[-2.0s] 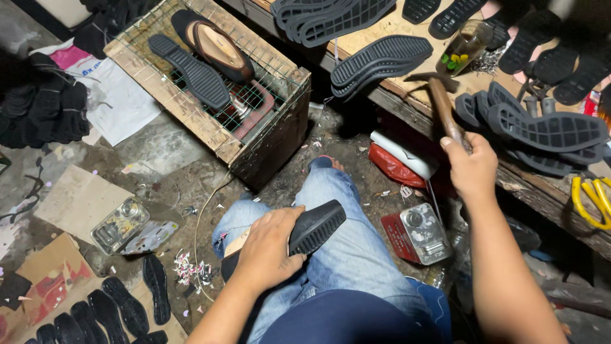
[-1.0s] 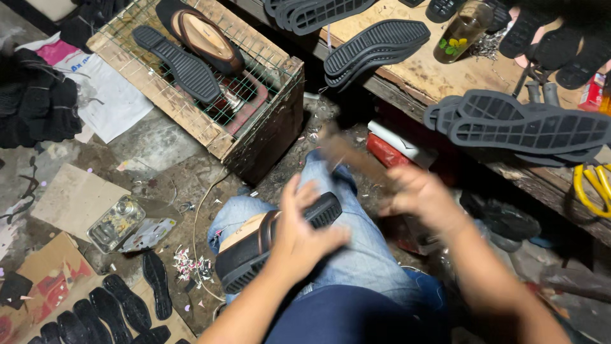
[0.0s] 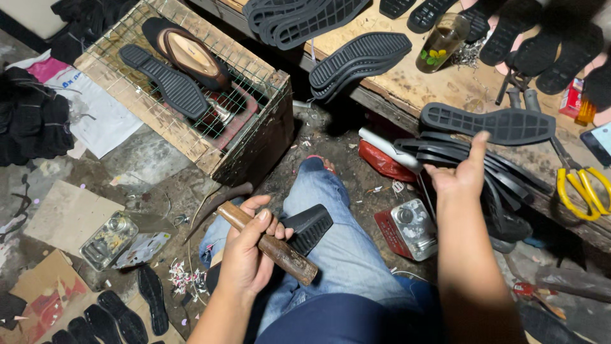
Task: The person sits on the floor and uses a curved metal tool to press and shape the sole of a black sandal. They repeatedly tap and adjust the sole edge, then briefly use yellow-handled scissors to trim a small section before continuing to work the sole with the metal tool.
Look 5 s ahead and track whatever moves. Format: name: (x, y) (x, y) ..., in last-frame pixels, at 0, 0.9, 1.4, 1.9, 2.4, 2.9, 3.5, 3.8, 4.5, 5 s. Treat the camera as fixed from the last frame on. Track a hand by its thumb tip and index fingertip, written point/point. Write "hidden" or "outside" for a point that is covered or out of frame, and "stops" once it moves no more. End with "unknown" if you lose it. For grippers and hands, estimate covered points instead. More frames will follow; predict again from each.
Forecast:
cobbler's hammer with curved metal head and wooden handle: (250, 229) (225, 237) (186, 224) (169, 214) (181, 210) (170, 262) (179, 255) (161, 249) (286, 203) (377, 228)
black strapped shoe on a wooden last: (282, 244) (282, 244) (282, 244) (282, 244) (282, 244) (282, 244) (282, 244) (282, 244) (282, 244) (296, 231)
stack of black rubber soles: (473, 170) (501, 240) (381, 164) (404, 117) (431, 141) stops
single black rubber sole with grid pattern: (488, 123) (488, 123) (488, 123) (488, 123) (488, 123) (519, 81) (413, 140) (426, 162) hidden hidden
left hand: (265, 213)/(267, 199) (236, 230)/(246, 208) (199, 229)/(212, 202) (206, 215)/(211, 229) (215, 231)/(218, 199) (207, 276)/(211, 231) (207, 270)/(215, 226) (198, 268)/(197, 241) (311, 183)/(313, 169) (241, 291)/(186, 264)
right hand: (491, 135)/(463, 129) (445, 264)/(459, 235) (372, 162)/(373, 167) (396, 108)/(407, 109) (417, 115)/(432, 98) (505, 67)/(535, 39) (432, 139)/(440, 121) (422, 92)/(438, 82) (361, 227)/(344, 177) (388, 267)/(380, 248)

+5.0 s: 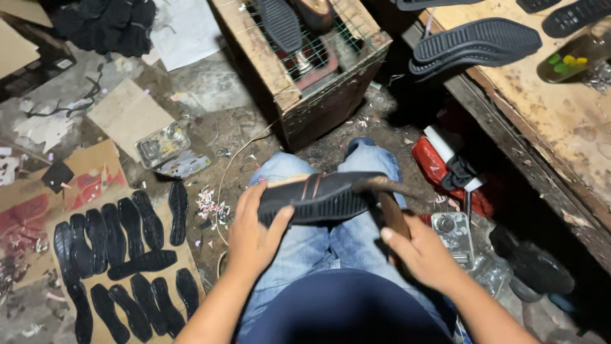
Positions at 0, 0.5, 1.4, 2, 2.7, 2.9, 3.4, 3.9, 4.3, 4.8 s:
cobbler's hammer with curved metal head and wooden handle: (390, 208) (478, 222) (387, 198) (409, 193) (440, 188) (570, 265) (482, 205) (372, 200) (362, 193) (366, 182)
black strapped shoe on a wooden last: (320, 198) (344, 172) (343, 173) (334, 177) (340, 172) (348, 173) (353, 172) (321, 201) stops
left hand: (289, 209)/(260, 179) (297, 160)/(291, 156) (297, 168)/(283, 151) (327, 186)/(364, 139) (291, 147)/(294, 131) (286, 154)/(292, 145) (300, 195)/(295, 145) (279, 149)/(281, 140) (280, 147)/(276, 138) (284, 137)/(271, 131)
right hand: (388, 235)/(386, 223) (388, 219)/(401, 185) (390, 228)/(406, 216) (423, 227)/(438, 214) (437, 232)/(445, 230) (416, 235)/(414, 210) (464, 200)/(449, 188) (354, 188)/(354, 199) (345, 182)/(347, 195) (338, 180)/(348, 183)

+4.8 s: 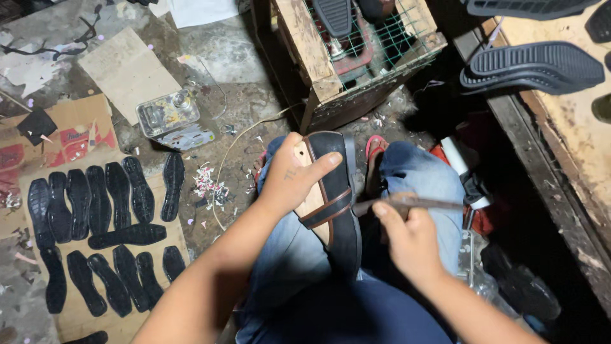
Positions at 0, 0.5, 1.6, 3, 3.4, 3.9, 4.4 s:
cobbler's hammer with curved metal head and wooden handle: (403, 210) (401, 200) (430, 217) (415, 196) (429, 187) (405, 160) (450, 228)
black strapped shoe on a wooden last: (332, 203) (335, 200) (352, 216) (337, 209) (336, 209) (342, 210) (371, 217)
left hand: (337, 159)/(321, 148) (335, 155)/(320, 147) (356, 176)/(357, 158) (348, 165)/(340, 155) (344, 167)/(336, 157) (351, 172)/(340, 161) (388, 256)/(363, 194)
right hand: (377, 205)/(383, 207) (385, 192)/(378, 203) (405, 211)/(415, 212) (370, 205)/(392, 207) (381, 183)/(395, 193) (380, 149)/(396, 161) (468, 216)/(454, 223)

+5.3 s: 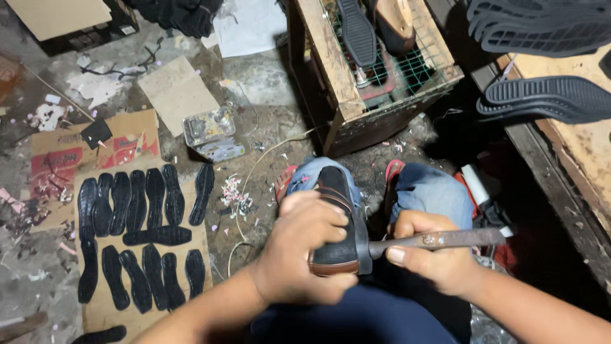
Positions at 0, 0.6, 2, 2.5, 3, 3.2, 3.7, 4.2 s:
cobbler's hammer with curved metal head and wooden handle: (430, 241) (404, 229) (389, 187) (410, 209) (404, 206) (408, 224) (455, 284) (447, 277)
black strapped shoe on a wooden last: (336, 222) (324, 165) (332, 154) (327, 153) (325, 157) (340, 171) (377, 216) (381, 206)
left hand: (346, 278)/(335, 234) (329, 192)/(303, 165) (334, 183)/(307, 152) (332, 166)/(304, 158) (327, 164)/(312, 158) (323, 194)/(315, 177) (366, 201)/(386, 203) (373, 197)/(388, 198)
right hand: (394, 254)/(412, 255) (384, 227)/(392, 234) (364, 187)/(375, 195) (378, 203)/(389, 211) (373, 194)/(382, 196) (381, 213)/(391, 211) (419, 267)/(444, 270) (414, 255)/(436, 265)

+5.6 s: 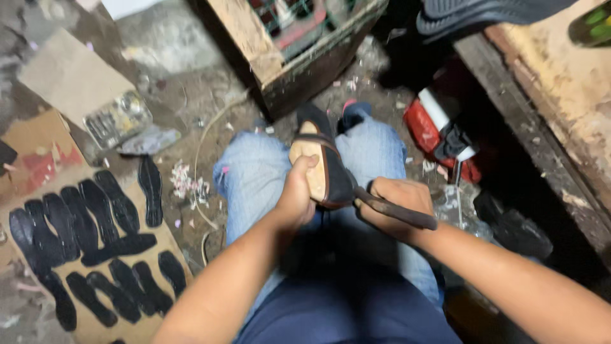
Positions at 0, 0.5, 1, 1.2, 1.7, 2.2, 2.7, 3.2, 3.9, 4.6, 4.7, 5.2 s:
cobbler's hammer with curved metal head and wooden handle: (393, 208) (391, 227) (390, 223) (389, 228) (384, 225) (371, 218) (394, 226) (414, 235) (420, 225) (428, 195) (429, 183) (427, 170)
black strapped shoe on a wooden last: (321, 161) (323, 170) (322, 172) (323, 172) (320, 171) (323, 163) (337, 197) (353, 220) (350, 197) (352, 196) (352, 198) (348, 189)
left hand: (313, 157)/(326, 151) (309, 159)/(325, 159) (307, 156)/(326, 156) (307, 156)/(329, 157) (300, 152)/(326, 155) (303, 143)/(329, 145) (305, 178)/(338, 175) (348, 262)/(340, 200) (357, 217)/(361, 182) (359, 213)/(363, 175) (358, 216)/(363, 178) (356, 206)/(361, 170)
right hand: (360, 203)/(380, 202) (358, 212)/(379, 216) (353, 212)/(378, 215) (356, 214)/(380, 219) (350, 210)/(372, 216) (356, 205)/(363, 206) (364, 233)/(397, 213) (379, 238)/(409, 218) (380, 217)/(406, 217) (383, 202)/(408, 201) (385, 200)/(409, 200) (377, 189)/(397, 189)

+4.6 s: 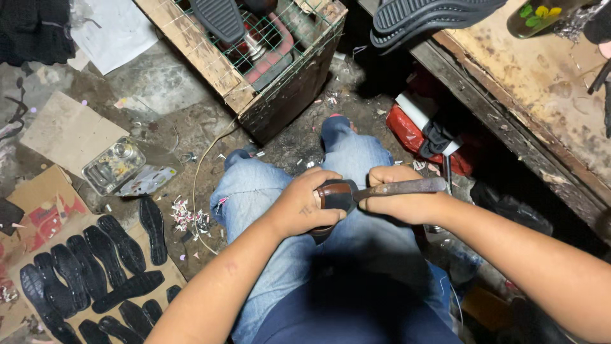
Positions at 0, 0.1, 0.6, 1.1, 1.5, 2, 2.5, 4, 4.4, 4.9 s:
cobbler's hammer with curved metal head and wooden handle: (403, 189) (402, 178) (397, 166) (361, 163) (319, 163) (295, 161) (299, 191) (279, 166) (323, 196) (327, 210)
black strapped shoe on a wooden last: (332, 201) (332, 203) (327, 195) (247, 247) (241, 239) (237, 226) (239, 226) (239, 234) stops
left hand: (341, 217)/(340, 180) (340, 219)/(341, 182) (336, 210)/(337, 176) (248, 171)/(255, 155) (244, 179)/(247, 168) (239, 168)/(242, 158) (242, 168)/(243, 159) (240, 174)/(243, 164) (219, 224)/(236, 189) (232, 237)/(234, 194)
right hand: (362, 203)/(386, 199) (365, 200)/(388, 197) (355, 191)/(374, 188) (320, 189)/(332, 181) (281, 190)/(301, 181) (256, 181)/(275, 171) (262, 201)/(279, 185) (265, 214)/(268, 204) (295, 224)/(308, 215) (301, 234)/(314, 222)

